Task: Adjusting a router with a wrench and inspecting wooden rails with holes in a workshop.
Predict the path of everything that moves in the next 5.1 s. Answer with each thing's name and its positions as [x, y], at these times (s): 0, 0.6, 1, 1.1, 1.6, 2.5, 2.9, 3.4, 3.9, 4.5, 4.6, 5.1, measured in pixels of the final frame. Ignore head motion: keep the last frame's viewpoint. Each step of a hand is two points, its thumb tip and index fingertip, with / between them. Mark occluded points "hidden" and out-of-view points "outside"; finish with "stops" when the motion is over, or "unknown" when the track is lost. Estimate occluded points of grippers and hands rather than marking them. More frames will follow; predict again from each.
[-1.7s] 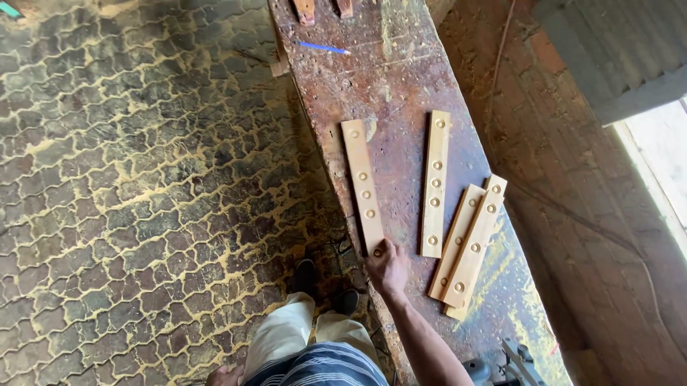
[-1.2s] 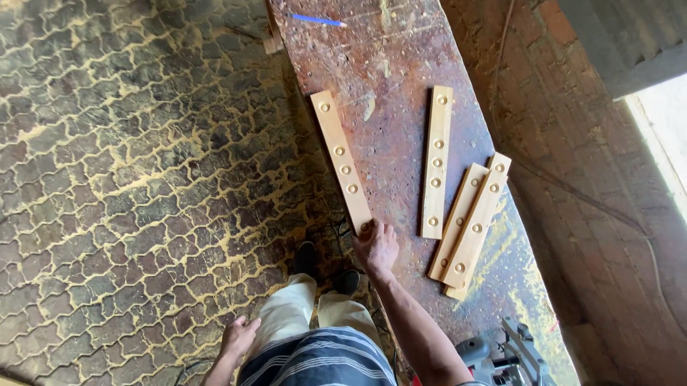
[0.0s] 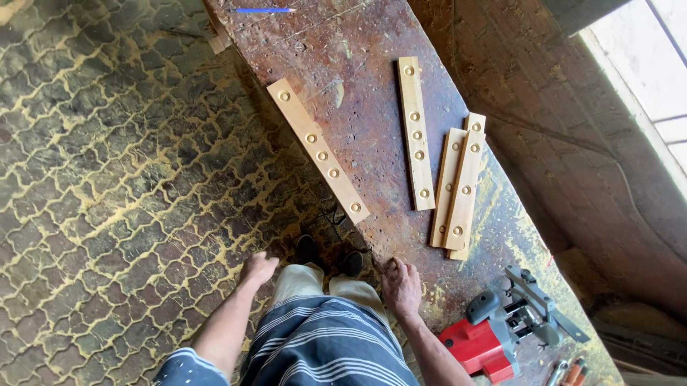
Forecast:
red and grey plunge router: [500, 330] [500, 330] [500, 330] [500, 330] [500, 330] [500, 330] [500, 330] [500, 330] [523, 381] [504, 330] [538, 359] [551, 352]
left hand: [276, 259]/[263, 251] [297, 269]/[289, 258] [280, 268]/[269, 257] [282, 265]/[272, 255] [296, 273]/[287, 265] [320, 306]/[306, 296] [341, 308]/[330, 309] [317, 333]/[303, 323] [303, 348]/[290, 339] [451, 296]/[435, 294] [468, 293]/[449, 291] [514, 300]/[496, 293]
right hand: [383, 277]/[396, 257] [383, 297]/[406, 269] [386, 296]/[406, 269] [388, 295]/[405, 269] [388, 295]/[403, 267] [445, 349]/[444, 343] [462, 358]/[458, 349] [467, 368]/[469, 356] [502, 344]/[498, 338] [485, 323]/[471, 324] [488, 327]/[472, 329] [508, 323]/[494, 331]

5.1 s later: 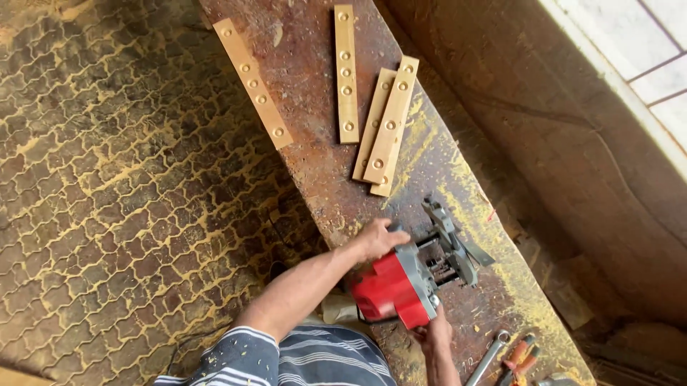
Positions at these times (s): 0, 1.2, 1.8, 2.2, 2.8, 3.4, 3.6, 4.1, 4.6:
wooden rail with five holes: [346, 74] [346, 74] [346, 74] [346, 74] [341, 76] [327, 164] [329, 197] [309, 202] [305, 200]
red and grey plunge router: [411, 273] [461, 324] stops
left hand: [408, 239]/[400, 237] [228, 290]/[219, 286] unknown
right hand: [439, 301]/[425, 310] [336, 316]/[344, 311] [275, 161]/[298, 139] [276, 152]/[292, 129] [338, 132]/[359, 115] [325, 222]/[350, 215] [332, 258]/[356, 245] [324, 250]/[344, 232] [317, 240]/[335, 219]

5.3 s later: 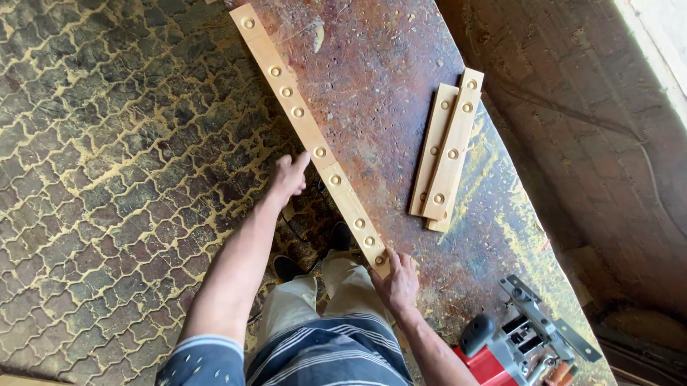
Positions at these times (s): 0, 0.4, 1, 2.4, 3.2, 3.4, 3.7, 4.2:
left hand: [310, 153]/[289, 157] [322, 137]/[314, 153] [322, 135]/[315, 147] [320, 132]/[311, 149] [323, 131]/[313, 151] [323, 129]/[310, 144] [314, 136]/[299, 147] [220, 360]/[217, 356]

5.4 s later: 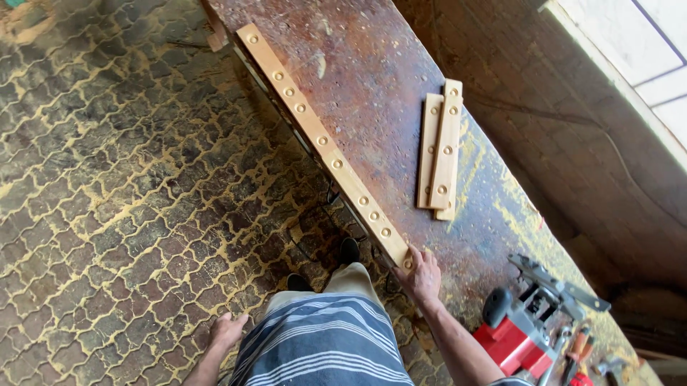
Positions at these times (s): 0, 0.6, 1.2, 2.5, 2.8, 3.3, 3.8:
wooden rail with five holes: [288, 90] [288, 90] [280, 105] [276, 100] stops
wooden rail with five holes: [372, 213] [365, 229] stops
left hand: [245, 316]/[230, 315] [286, 288]/[270, 288] [275, 359]/[261, 371] [302, 121]/[294, 132] [303, 116]/[297, 131] [307, 113]/[298, 131] [285, 261]/[264, 274]
right hand: [394, 269]/[411, 246] [337, 204]/[357, 176] [302, 175]/[319, 146] [307, 165]/[328, 149] [308, 163]/[329, 148] [311, 162]/[330, 146] [314, 164]/[331, 143]

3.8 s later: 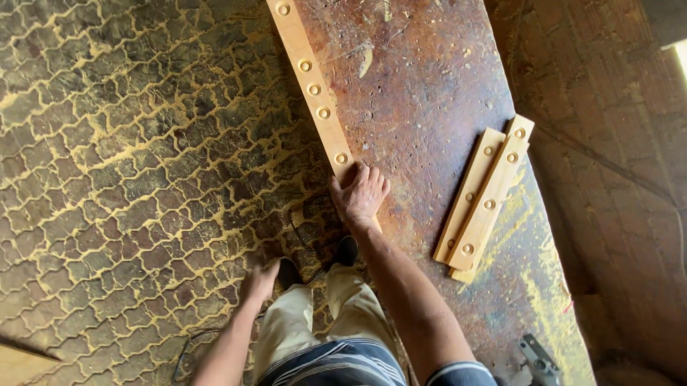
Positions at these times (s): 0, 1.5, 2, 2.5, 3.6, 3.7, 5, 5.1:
wooden rail with five holes: [312, 86] hidden [292, 83] stops
wooden rail with five holes: [376, 231] [376, 231] [376, 231] [376, 231] [339, 257] [345, 259] [344, 250] [344, 250]
black C-clamp: hidden outside outside outside [298, 200] stops
right hand: [332, 180]/[359, 162] outside unknown

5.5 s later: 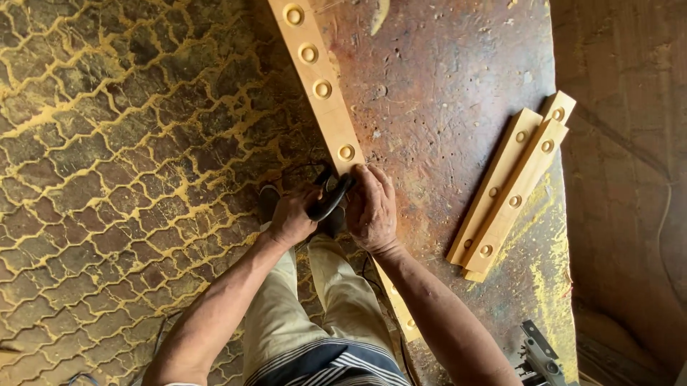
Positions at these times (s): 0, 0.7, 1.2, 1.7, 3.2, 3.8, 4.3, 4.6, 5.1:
wooden rail with five holes: [386, 273] [370, 263] [375, 272] [383, 262] stops
black C-clamp: [327, 198] [333, 197] [334, 194] [329, 196] [337, 196] [342, 191] stops
left hand: [319, 205]/[324, 197] [333, 200]/[329, 191] [334, 198]/[328, 194] [335, 203]/[331, 191] [337, 204]/[335, 195] [337, 198]/[337, 192] [330, 201]/[333, 194] [330, 201]/[332, 196] [329, 200]/[333, 190]
right hand: [358, 192]/[359, 168] [324, 212]/[347, 165] [342, 210]/[364, 177] [319, 163]/[348, 106] [317, 143]/[338, 96] [370, 230]/[399, 196] [377, 286]/[401, 250] stops

